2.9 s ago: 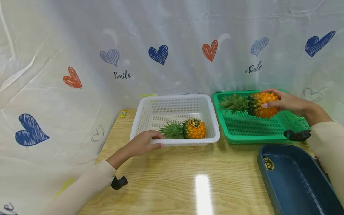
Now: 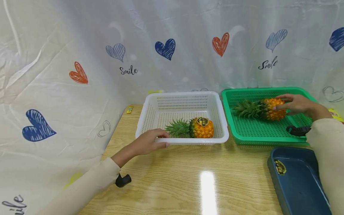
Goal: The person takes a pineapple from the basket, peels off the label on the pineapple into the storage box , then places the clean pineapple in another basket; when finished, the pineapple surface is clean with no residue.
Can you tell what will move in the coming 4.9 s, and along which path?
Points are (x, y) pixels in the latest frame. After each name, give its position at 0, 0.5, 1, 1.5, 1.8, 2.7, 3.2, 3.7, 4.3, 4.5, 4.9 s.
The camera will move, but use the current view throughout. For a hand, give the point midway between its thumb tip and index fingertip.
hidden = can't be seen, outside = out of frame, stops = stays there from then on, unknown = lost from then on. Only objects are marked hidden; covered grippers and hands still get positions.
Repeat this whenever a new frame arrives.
pineapple with darker green crown: (266, 109) (266, 109) (268, 119) stops
left hand: (168, 144) (169, 143) (169, 143) (169, 143) (169, 143) (168, 141) (146, 118) (138, 119) (141, 122) stops
right hand: (274, 103) (275, 102) (280, 99) (273, 91) (263, 90) (226, 103) (211, 108) (200, 108) (194, 118) (193, 121) (193, 125)

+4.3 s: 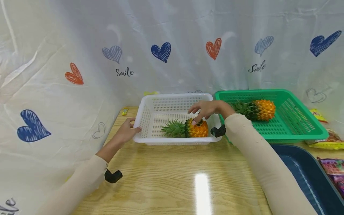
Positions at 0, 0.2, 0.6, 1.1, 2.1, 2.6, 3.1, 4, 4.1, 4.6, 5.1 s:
pineapple with brighter green crown: (190, 128) (190, 128) (190, 128) (189, 128) (188, 128) (186, 126) (186, 124) (196, 122) (197, 122) (203, 129) (206, 138)
black and yellow oval sticker: (198, 122) (198, 122) (198, 122) (198, 122) (193, 118) (191, 115) (192, 114) (205, 111) (207, 113) (215, 119) (219, 130)
right hand: (189, 118) (188, 121) (188, 125) (188, 125) (187, 125) (185, 122) (186, 119) (195, 117) (196, 118) (204, 124) (206, 133)

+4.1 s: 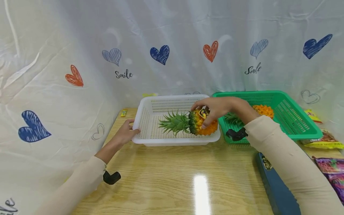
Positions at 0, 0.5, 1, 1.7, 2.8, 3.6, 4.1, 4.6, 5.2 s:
pineapple with brighter green crown: (195, 122) (201, 129) (204, 137) (209, 160) (205, 166) stops
black and yellow oval sticker: (204, 113) (212, 119) (217, 129) (224, 155) (218, 164) stops
left hand: (137, 125) (137, 127) (136, 126) (136, 126) (136, 126) (133, 124) (135, 119) (170, 140) (192, 158)
right hand: (194, 118) (202, 124) (204, 133) (211, 157) (208, 165) stops

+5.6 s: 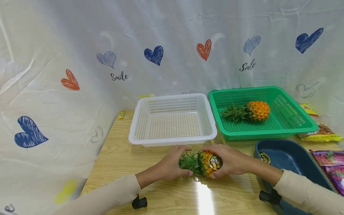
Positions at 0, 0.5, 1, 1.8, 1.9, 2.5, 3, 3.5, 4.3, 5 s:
right hand: (205, 163) (204, 163) (205, 164) (212, 153) (212, 154) (211, 159) (212, 159) (213, 159) (212, 160) (216, 159)

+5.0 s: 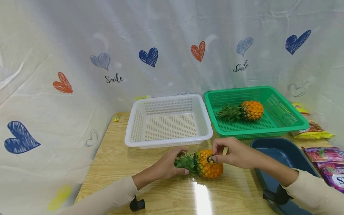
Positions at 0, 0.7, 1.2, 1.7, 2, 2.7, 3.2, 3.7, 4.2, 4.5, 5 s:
black and yellow oval sticker: (212, 159) (243, 157) (259, 159) (270, 168) (270, 174) (269, 178) stops
right hand: (212, 159) (244, 153) (262, 154) (270, 163) (269, 169) unknown

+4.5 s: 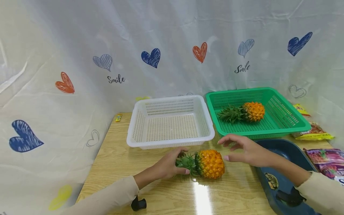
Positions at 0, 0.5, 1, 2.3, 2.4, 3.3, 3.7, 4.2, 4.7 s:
pineapple with brighter green crown: (203, 164) (203, 164) (203, 163) (205, 164) (206, 164) (228, 155) (245, 139) (255, 122) (256, 119)
left hand: (189, 160) (189, 160) (189, 161) (189, 161) (188, 161) (169, 144) (162, 140) (160, 144) (158, 146)
right hand: (221, 150) (209, 155) (205, 160) (206, 162) (207, 162) (232, 151) (248, 134) (257, 118) (258, 114)

